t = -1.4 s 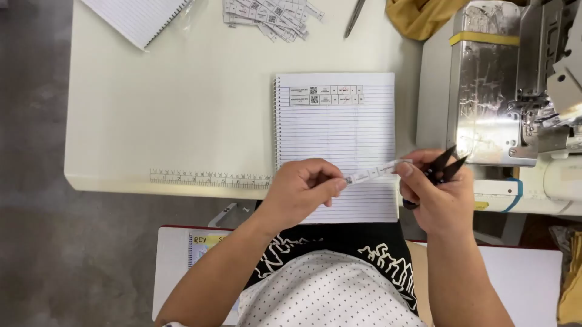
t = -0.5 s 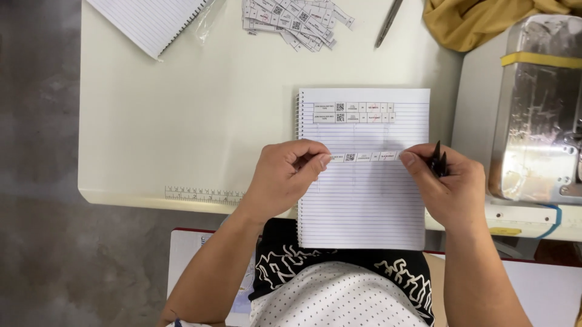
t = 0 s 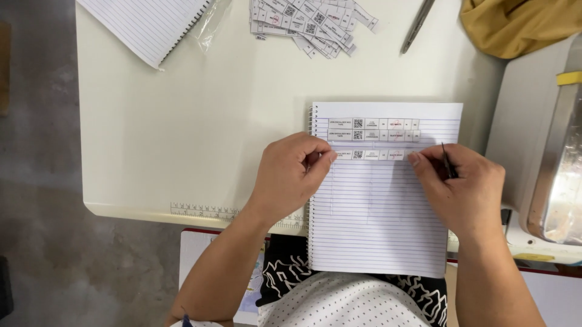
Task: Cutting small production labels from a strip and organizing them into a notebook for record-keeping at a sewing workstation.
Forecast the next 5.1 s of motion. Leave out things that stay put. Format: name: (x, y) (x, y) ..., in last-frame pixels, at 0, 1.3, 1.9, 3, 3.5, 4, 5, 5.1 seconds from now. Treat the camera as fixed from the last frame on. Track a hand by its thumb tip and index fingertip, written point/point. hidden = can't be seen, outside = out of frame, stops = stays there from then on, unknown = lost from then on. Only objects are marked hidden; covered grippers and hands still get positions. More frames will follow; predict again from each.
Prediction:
black thread snips: (449, 165) (446, 159) (460, 158) (457, 151) (456, 150) (464, 146) stops
left hand: (331, 154)/(327, 167) (332, 144)/(324, 155) (325, 140)/(315, 142) (332, 143)/(317, 140) stops
right hand: (417, 156)/(421, 162) (417, 147)/(424, 160) (421, 146)/(431, 148) (417, 145)/(433, 143) (416, 145)/(432, 142) (425, 142)/(438, 140) stops

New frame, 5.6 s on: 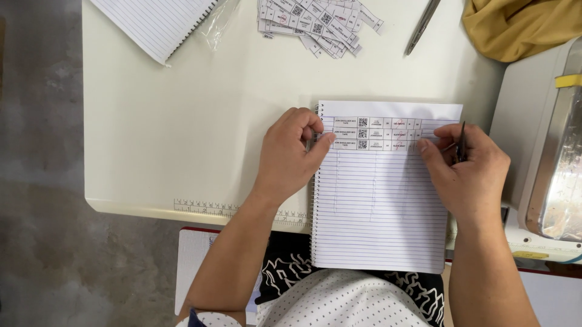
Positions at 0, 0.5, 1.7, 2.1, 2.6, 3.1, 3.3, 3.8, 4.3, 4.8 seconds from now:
black thread snips: (461, 145) (456, 146) (482, 152) (476, 163) (382, 31) (362, 15) (372, 32) outside outside (575, 282)
white QR-code label strip: hidden hidden hidden hidden hidden hidden (344, 20) (526, 292) (579, 260) outside
left hand: (329, 137)/(318, 139) (344, 139)/(323, 132) (260, 234)/(258, 246) (265, 223)/(261, 234) (244, 217)/(238, 231) (239, 247)/(219, 265) (231, 264)/(241, 268) (522, 297)/(514, 290) (578, 263)/(578, 266) outside
right hand: (423, 142)/(436, 138) (419, 142)/(435, 137) (442, 139)/(465, 124) (445, 150)/(461, 132) (366, 28)/(375, 42) (348, 43)/(353, 45) (356, 50)/(362, 56) (528, 296)/(541, 285) outside/(567, 252) outside/(556, 265)

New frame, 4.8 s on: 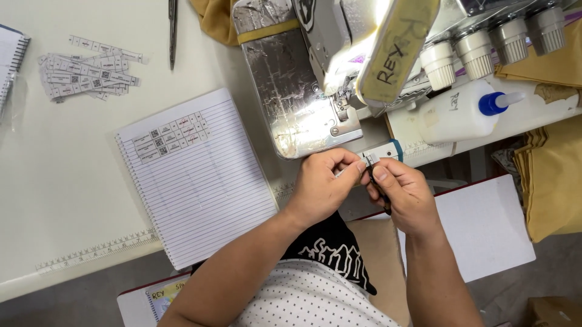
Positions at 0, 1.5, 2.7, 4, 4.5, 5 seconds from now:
black thread snips: (379, 186) (405, 207) (389, 205) (387, 201) stops
left hand: (362, 163)/(367, 167) (382, 185)/(383, 194) (371, 177)/(367, 186) (372, 183)/(369, 193) stops
right hand: (380, 167)/(364, 179) (391, 191)/(386, 192) (391, 186)/(373, 186) (390, 187)/(375, 181) (389, 183)/(378, 178) (388, 181)/(377, 178)

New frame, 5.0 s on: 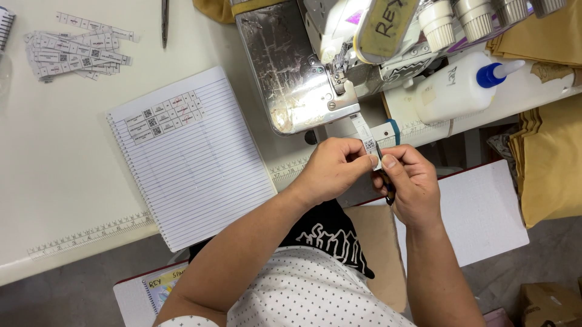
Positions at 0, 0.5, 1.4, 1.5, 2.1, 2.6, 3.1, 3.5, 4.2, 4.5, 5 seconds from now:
black thread snips: (386, 176) (386, 176) (386, 176) (386, 176) (387, 177) (387, 176) (387, 176) (387, 175) (387, 175) (386, 173) (387, 160)
right hand: (387, 157)/(376, 155) (388, 158)/(377, 156) (389, 160)/(377, 158) (388, 159)/(377, 156) (390, 157)/(379, 155) (390, 158)/(379, 156) (390, 157)/(380, 156) (389, 156)/(379, 157) (390, 156)/(379, 156) (390, 155)/(379, 155) (390, 139)/(382, 141)

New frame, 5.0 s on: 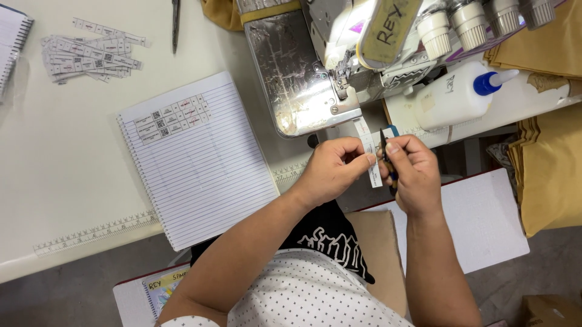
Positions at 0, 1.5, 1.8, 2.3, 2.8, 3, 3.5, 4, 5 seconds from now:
black thread snips: (388, 163) (393, 169) (397, 161) (384, 166) (399, 163) (381, 167) (270, 157) (245, 127) (251, 121)
white QR-code label strip: (369, 153) (368, 162) (360, 159) (362, 159) (350, 167) (331, 181) (240, 173) (220, 150) (226, 145)
left hand: (370, 156)/(365, 167) (361, 173)/(356, 181) (358, 173)/(349, 182) (359, 173)/(351, 182) (345, 182)/(332, 191) (315, 193)/(301, 201) (174, 193)/(182, 197) (142, 154)/(145, 159) (156, 146)/(150, 153)
right hand: (392, 144)/(384, 146) (372, 164)/(366, 171) (377, 153)/(373, 165) (367, 162)/(363, 178) (370, 157)/(369, 168) (356, 163)/(351, 149) (248, 159)/(250, 165) (228, 129)/(230, 133) (232, 125)/(239, 129)

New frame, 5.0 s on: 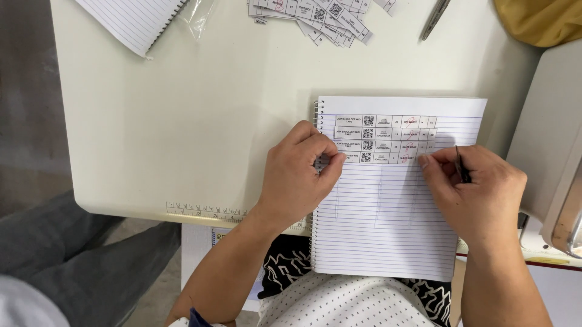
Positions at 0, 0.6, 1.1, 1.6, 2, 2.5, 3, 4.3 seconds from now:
black thread snips: (461, 167) (461, 166) (482, 151) (486, 149) hidden hidden hidden hidden
white QR-code label strip: (383, 158) (382, 157) (394, 149) (401, 142) (406, 140) stops
left hand: (338, 152)/(332, 161) (338, 152)/(330, 162) (345, 152)/(332, 144) (344, 147)/(332, 139) (334, 145)/(331, 133) (318, 123)/(310, 140) (319, 132)/(294, 161) (174, 171)/(148, 117)
right hand: (427, 156)/(434, 165) (427, 156)/(433, 163) (436, 150)/(453, 141) (440, 143)/(459, 128) (449, 138)/(464, 123) (450, 137)/(464, 121) (450, 137)/(464, 120) (454, 139)/(472, 123)

